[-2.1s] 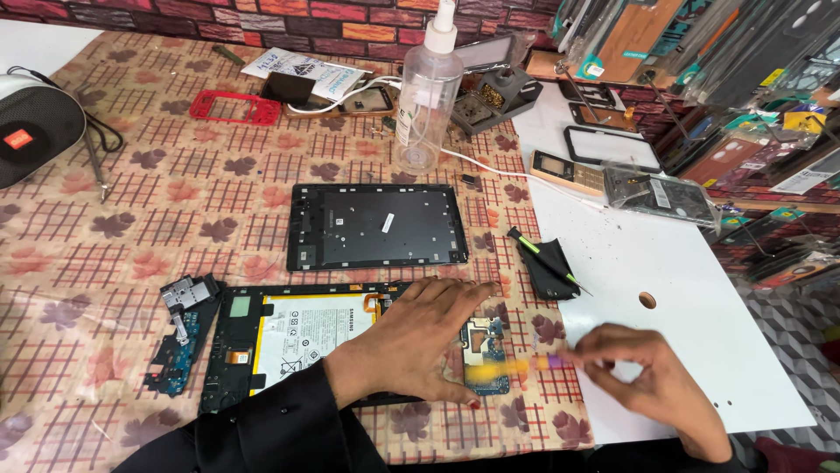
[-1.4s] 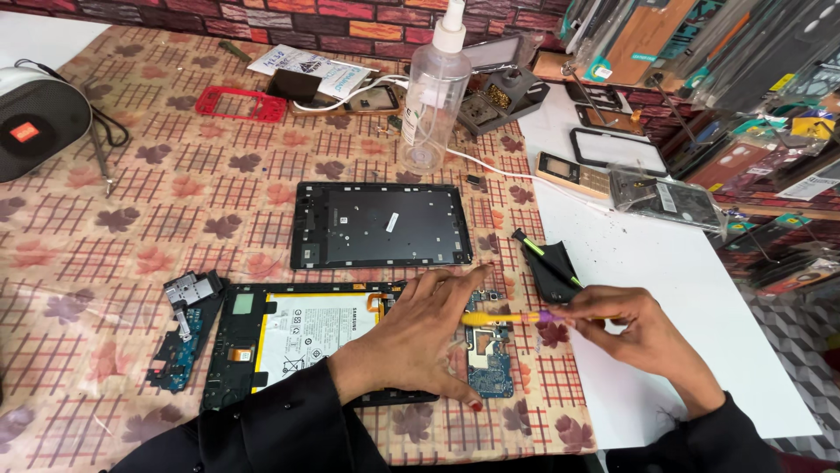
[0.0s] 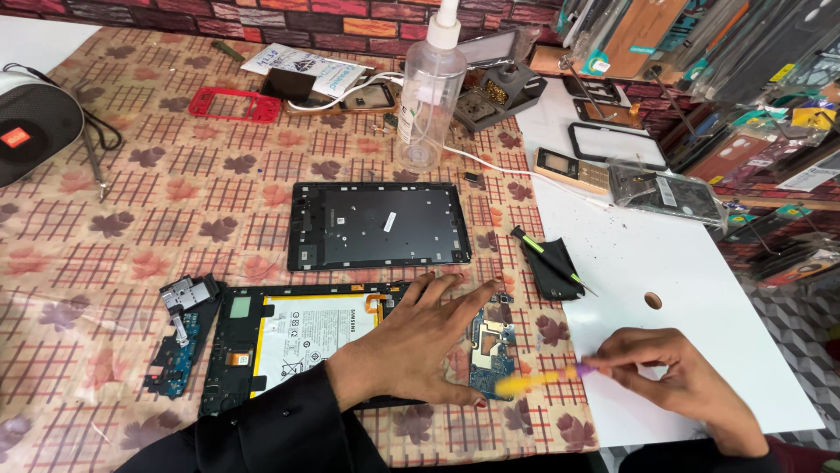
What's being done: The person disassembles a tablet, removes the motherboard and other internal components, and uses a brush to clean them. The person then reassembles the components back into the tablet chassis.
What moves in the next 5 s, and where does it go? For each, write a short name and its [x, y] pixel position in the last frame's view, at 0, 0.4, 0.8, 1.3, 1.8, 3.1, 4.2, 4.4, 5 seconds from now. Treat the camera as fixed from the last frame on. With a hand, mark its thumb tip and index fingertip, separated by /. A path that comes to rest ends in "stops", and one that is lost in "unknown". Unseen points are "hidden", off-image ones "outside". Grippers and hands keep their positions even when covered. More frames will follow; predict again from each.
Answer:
yellow and purple toothbrush: [577, 371] [568, 375] [556, 335] [550, 327] [630, 309] [512, 184] [500, 202] [497, 201] [494, 200]
blue tablet motherboard: [491, 349] [491, 349] [491, 349] [491, 349] [503, 335] [507, 205] [497, 200] stops
long black plastic board cover: [196, 336] [196, 336] [196, 336] [196, 336] [196, 336] [196, 336] [208, 313] [205, 284] [164, 324]
small black and silver speaker module: [188, 294] [188, 294] [188, 294] [188, 294] [188, 294] [188, 294] [201, 287] [220, 277] [215, 290]
narrow blue circuit board: [181, 357] [181, 357] [181, 357] [181, 357] [181, 357] [181, 357] [208, 331] [212, 325] [227, 308]
left hand: [481, 404]/[494, 284] [477, 403]/[491, 283] [470, 413]/[484, 283] [470, 415]/[481, 280] [494, 370]/[494, 316] [390, 302]/[385, 277] [220, 311]/[208, 255] [226, 282]/[231, 235] [196, 318]/[202, 292]
right hand: [611, 379]/[588, 360] [604, 381]/[583, 360] [595, 354]/[577, 335] [584, 341]/[564, 324] [614, 321]/[610, 306] [507, 188]/[504, 175] [516, 205]/[512, 187] [514, 206]/[510, 186] [509, 204]/[507, 185]

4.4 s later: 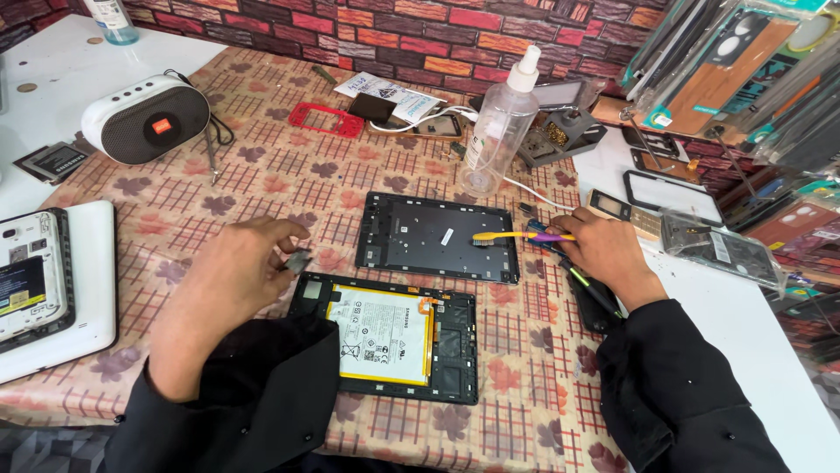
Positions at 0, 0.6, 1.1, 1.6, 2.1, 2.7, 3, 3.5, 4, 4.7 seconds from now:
yellow and purple toothbrush: [542, 236] [539, 235] [537, 235] [536, 236] [542, 239] [544, 239] [553, 235] [501, 259] [492, 265] [590, 241]
blue tablet motherboard: [542, 236] [540, 237] [537, 233] [538, 235] [541, 237] [542, 237] [544, 241] [558, 244] stops
long black plastic board cover: [291, 263] [295, 271] [269, 312] [403, 289] [378, 306] [368, 317] [417, 330] [473, 295] [488, 285] [586, 280]
small black and silver speaker module: [297, 261] [313, 263] [362, 269] [392, 272] [412, 275] [406, 286] [423, 280] [446, 265] [450, 266] [514, 350]
narrow blue circuit board: [277, 305] [301, 288] [272, 283] stops
left hand: [291, 271]/[303, 230] [276, 292]/[287, 269] [269, 360]/[273, 344] [397, 303]/[405, 276] [408, 278]/[414, 262] [416, 260]/[411, 258] [426, 265]/[426, 266] [432, 261]/[445, 250] [437, 264]/[443, 257] [498, 342]/[513, 333]
right hand: [559, 243]/[557, 224] [555, 241]/[554, 222] [550, 239]/[549, 221] [547, 239]/[546, 221] [551, 240]/[550, 221] [551, 237]/[552, 220] [566, 237]/[554, 220] [489, 288]/[481, 288] [483, 288]/[480, 296] [576, 280]/[575, 271]

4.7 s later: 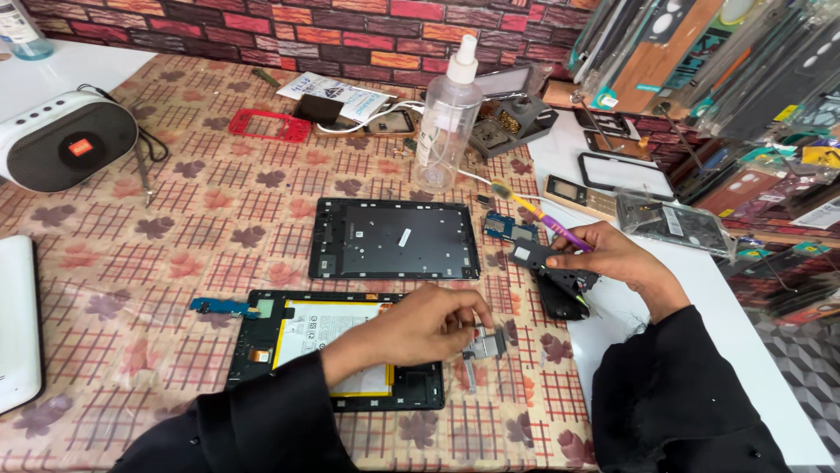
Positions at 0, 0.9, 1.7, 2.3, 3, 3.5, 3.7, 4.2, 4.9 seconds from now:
yellow and purple toothbrush: [554, 226] [555, 304] [556, 403] [560, 373] [558, 376] [569, 367] [558, 371] [621, 389] [665, 105]
long black plastic board cover: [551, 265] [503, 308] stops
small black and silver speaker module: [484, 344] [475, 357] [478, 370] [478, 371] [476, 371] [472, 368] [473, 369] [474, 367] [472, 355]
left hand: [470, 336]/[485, 326] [455, 360]/[462, 349] [475, 404]/[475, 350] [477, 405]/[472, 348] [471, 406]/[472, 349] [470, 407]/[471, 349] [469, 405]/[468, 348] [471, 399]/[474, 350] [599, 460]/[576, 426]
right hand: [543, 266]/[543, 257] [593, 335]/[570, 301] [591, 428]/[567, 392] [591, 402]/[567, 374] [584, 392]/[560, 365] [597, 389]/[576, 360] [588, 393]/[567, 365] [652, 405]/[635, 375] [659, 98]/[652, 90]

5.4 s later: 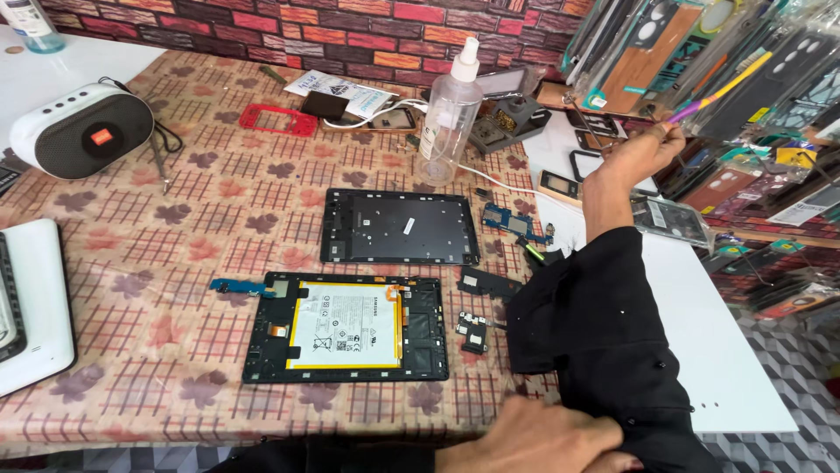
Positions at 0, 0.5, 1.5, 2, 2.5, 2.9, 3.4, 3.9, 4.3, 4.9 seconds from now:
yellow and purple toothbrush: [685, 113] [597, 184] [463, 426] [570, 296] [525, 306] [507, 292] [538, 293] [529, 300] [536, 293] [538, 289]
left hand: [609, 468]/[602, 451] [413, 191]/[419, 197] [445, 299]/[439, 289] [480, 447]/[496, 423] [395, 399]/[399, 310] [441, 329]/[427, 293] [447, 323]/[449, 288] stops
right hand: [692, 96]/[687, 88] [534, 190]/[533, 217] [467, 420]/[452, 418] [558, 320]/[551, 310] [510, 322]/[520, 285] [503, 326]/[500, 294] [556, 298]/[536, 279] [553, 305]/[530, 289] [553, 298]/[534, 282] [558, 295]/[536, 278]

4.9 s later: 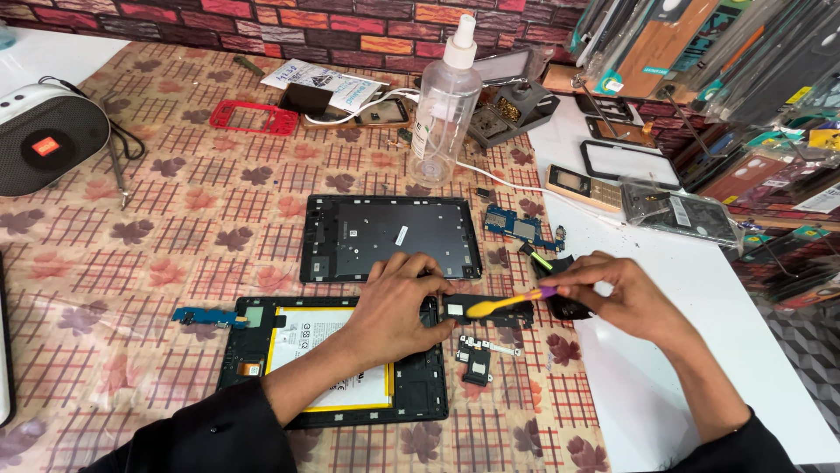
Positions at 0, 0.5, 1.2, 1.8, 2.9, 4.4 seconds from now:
yellow and purple toothbrush: [546, 292] [566, 290] [569, 287] [577, 269] [535, 275] hidden
blue tablet motherboard: [521, 227] [521, 227] [521, 227] [521, 227] [521, 227] [468, 281]
long black plastic board cover: [488, 311] [487, 311] [486, 310] [402, 245] [384, 255] [384, 255]
left hand: [448, 329]/[444, 296] [449, 329]/[444, 296] [449, 325]/[444, 294] [367, 226]/[366, 225] [407, 337]/[403, 306] [403, 336]/[408, 308]
right hand: [567, 298]/[543, 281] [584, 298]/[561, 280] [589, 291]/[573, 277] [567, 284]/[559, 270] [539, 296]/[531, 278] [480, 307]/[485, 216]

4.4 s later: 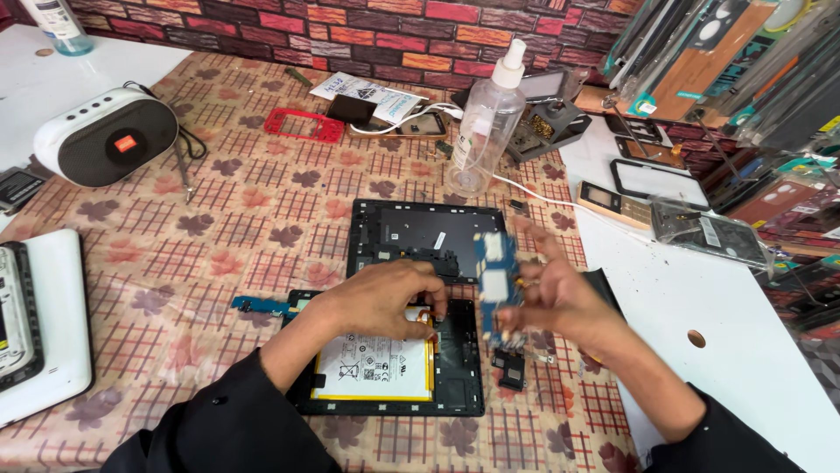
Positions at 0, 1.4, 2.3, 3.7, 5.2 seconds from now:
blue tablet motherboard: [497, 289] [477, 352] [456, 355] stops
left hand: [430, 340]/[435, 313] [433, 344]/[435, 328] [430, 330]/[437, 307] [434, 311]/[441, 294] [430, 310]/[428, 302]
right hand: [506, 316]/[514, 227] [505, 366]/[511, 364] [486, 384]/[479, 372] [476, 402]/[469, 370] [469, 414]/[459, 353]

